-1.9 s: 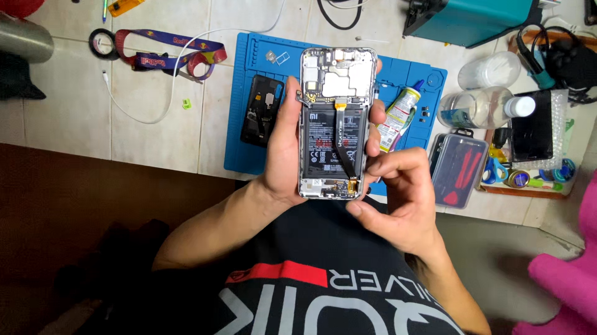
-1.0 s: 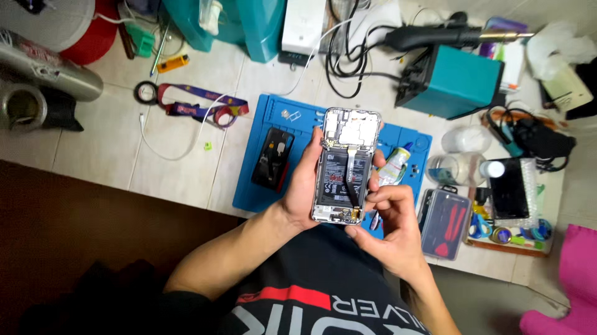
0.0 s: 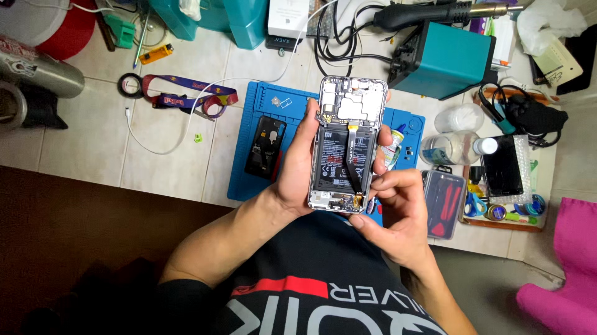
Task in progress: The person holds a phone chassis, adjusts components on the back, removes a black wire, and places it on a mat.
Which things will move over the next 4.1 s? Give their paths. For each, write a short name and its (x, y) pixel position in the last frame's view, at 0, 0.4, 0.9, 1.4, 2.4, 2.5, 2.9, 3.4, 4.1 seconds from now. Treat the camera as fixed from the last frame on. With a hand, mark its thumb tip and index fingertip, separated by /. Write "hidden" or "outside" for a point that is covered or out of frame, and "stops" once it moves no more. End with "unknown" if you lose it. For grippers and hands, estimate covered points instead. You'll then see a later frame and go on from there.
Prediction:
opened phone chassis with battery: (346, 145) (343, 146) (347, 150) (344, 148) (342, 161) (342, 164) (343, 166) (344, 172) (344, 178)
black flex ribbon cable: (350, 161) (347, 163) (351, 168) (349, 165) (344, 178) (345, 181) (345, 185) (346, 188) (347, 191)
left hand: (312, 102)/(386, 107) (304, 101)/(383, 101) (307, 109)/(387, 138) (309, 110)/(382, 142) (306, 125)/(381, 160) (305, 126)/(382, 162) (306, 133)/(382, 164) (303, 136)/(382, 166) (312, 144)/(377, 164)
right hand: (355, 218)/(383, 189) (356, 220)/(384, 190) (370, 218)/(390, 189) (371, 206)/(389, 185) (355, 220)/(379, 200) (355, 224)/(381, 203) (355, 226)/(380, 207) (366, 209)/(398, 178) (351, 202)/(358, 169)

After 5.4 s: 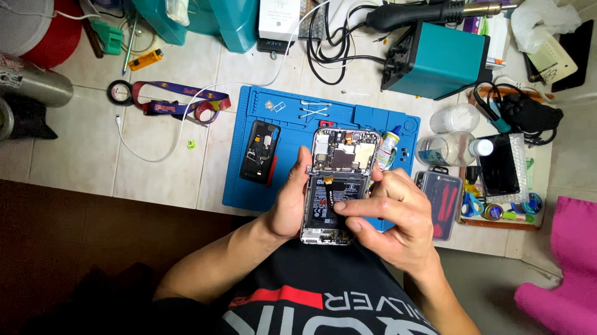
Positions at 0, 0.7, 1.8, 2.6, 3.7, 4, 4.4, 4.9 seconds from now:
opened phone chassis with battery: (337, 187) (331, 189) (364, 176) (373, 151) (386, 154) stops
black flex ribbon cable: (334, 207) (333, 205) (371, 188) (378, 166) (395, 170) stops
left hand: (298, 156)/(368, 174) (296, 146)/(370, 176) (317, 132)/(396, 138) (334, 113)/(409, 122) (340, 118)/(418, 118) (341, 117)/(412, 94) (339, 123)/(423, 134) (339, 123)/(425, 132)
right hand: (350, 216)/(341, 206) (357, 233)/(352, 208) (393, 197)/(409, 155) (397, 186)/(413, 136) (425, 197)/(421, 179) (426, 206)/(405, 201) (413, 230)/(401, 214) (421, 217)/(397, 209)

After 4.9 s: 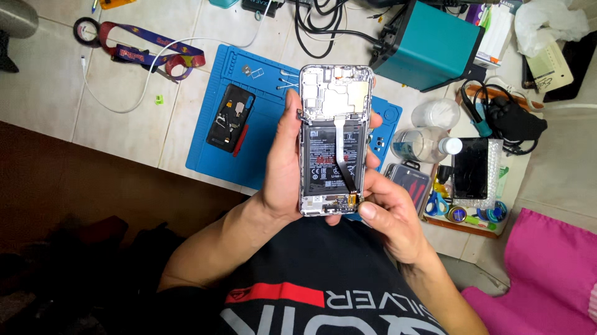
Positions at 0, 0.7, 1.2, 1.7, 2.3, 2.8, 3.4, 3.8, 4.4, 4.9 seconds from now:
black flex ribbon cable: (340, 157) (338, 159) (336, 159) (336, 155) (342, 157) (351, 233) (353, 239) (358, 242) (362, 242) (349, 244)
left hand: (290, 96)/(380, 120) (291, 94)/(380, 121) (290, 95)/(379, 125) (289, 91)/(371, 109) (299, 99)/(364, 116) (296, 100)/(368, 116) (286, 101)/(366, 114) (288, 102)/(369, 119) (289, 102)/(367, 113) (288, 99)/(365, 113)
right hand: (360, 207)/(343, 197) (362, 212)/(348, 209) (359, 211)/(342, 204) (358, 207)/(345, 203) (341, 204)/(366, 148) (343, 203)/(350, 195) (347, 210)/(351, 209) (350, 206)/(356, 213) (351, 212)/(360, 216) (347, 211)/(354, 215)

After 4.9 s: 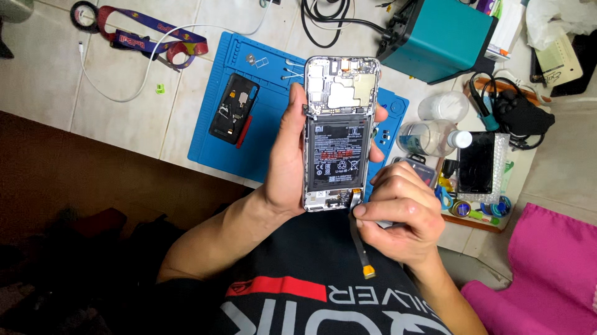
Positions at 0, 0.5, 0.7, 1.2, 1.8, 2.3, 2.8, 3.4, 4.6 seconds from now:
opened phone chassis with battery: (339, 135) (339, 133) (336, 132) (335, 129) (328, 128) (325, 125) (322, 125) (319, 125) (323, 130)
black flex ribbon cable: (356, 238) (344, 226) (363, 208) (366, 208) (364, 189) (359, 184) (357, 181) (350, 181) (351, 172)
left hand: (296, 89)/(375, 104) (296, 89)/(372, 98) (293, 92)/(373, 107) (298, 91)/(369, 107) (306, 110)/(334, 89) (307, 120)/(316, 68) (302, 121)/(313, 69) (299, 122)/(310, 72) (305, 134)/(314, 76)
right hand: (355, 205)/(361, 208) (341, 208)/(351, 207) (345, 202)/(348, 194) (335, 195)/(339, 186) (338, 171)/(344, 176) (335, 163)/(340, 172) (336, 165)/(339, 170) (336, 164)/(339, 169) (335, 173)/(338, 170)

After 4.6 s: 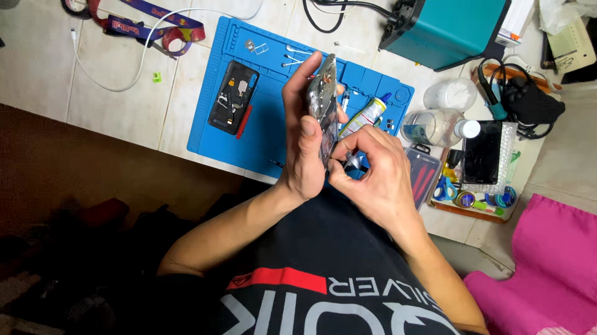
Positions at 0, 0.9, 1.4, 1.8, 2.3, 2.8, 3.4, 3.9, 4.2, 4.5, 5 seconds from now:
opened phone chassis with battery: (326, 120) (327, 117) (308, 119) (310, 104) (319, 101) (322, 111) (318, 113) (316, 110) (313, 109) (313, 110) (318, 112)
black flex ribbon cable: (354, 163) (346, 206) (304, 204) (308, 203) (329, 128) (334, 139) (327, 140) (328, 142) (319, 135) (316, 139) (330, 151)
left hand: (308, 124)/(317, 62) (293, 67)/(366, 96) (273, 60)/(346, 88) (284, 47)/(352, 82) (298, 38)/(363, 76) (300, 47)/(367, 77) (298, 52)/(361, 82) (295, 52)/(363, 104) (291, 48)/(361, 104) (288, 47)/(362, 107) (291, 52)/(361, 109)
right hand: (338, 164)/(342, 161) (335, 194)/(344, 176) (321, 189)/(333, 164) (315, 182)/(323, 162) (329, 157)/(345, 162) (339, 173)/(350, 167) (334, 178)/(344, 168) (323, 178)/(341, 167) (326, 185)/(341, 169) (321, 192)/(337, 174) (321, 190)/(342, 177)

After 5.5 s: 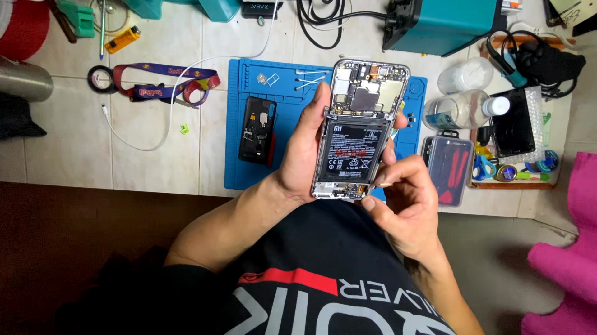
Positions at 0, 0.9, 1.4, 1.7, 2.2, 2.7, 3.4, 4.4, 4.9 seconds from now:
opened phone chassis with battery: (356, 132) (351, 127) (347, 126) (338, 123) (338, 123) (337, 122) (328, 121) (324, 130) (321, 130)
black flex ribbon cable: (376, 179) (369, 168) (369, 161) (372, 160) (379, 157) (365, 155) (363, 161) (373, 150) (369, 147)
left hand: (321, 86)/(404, 121) (323, 84)/(393, 112) (317, 84)/(386, 109) (307, 85)/(368, 96) (320, 95)/(347, 87) (316, 93)/(343, 85) (289, 91)/(350, 94) (296, 147)/(317, 78) (294, 150)/(307, 79)
right hand: (366, 199)/(388, 185) (369, 185)/(383, 176) (369, 178)/(381, 173) (363, 168)/(368, 165) (354, 167)/(355, 165) (357, 165)/(357, 170) (356, 170)/(360, 169) (349, 169)/(370, 163) (345, 164)/(370, 166)

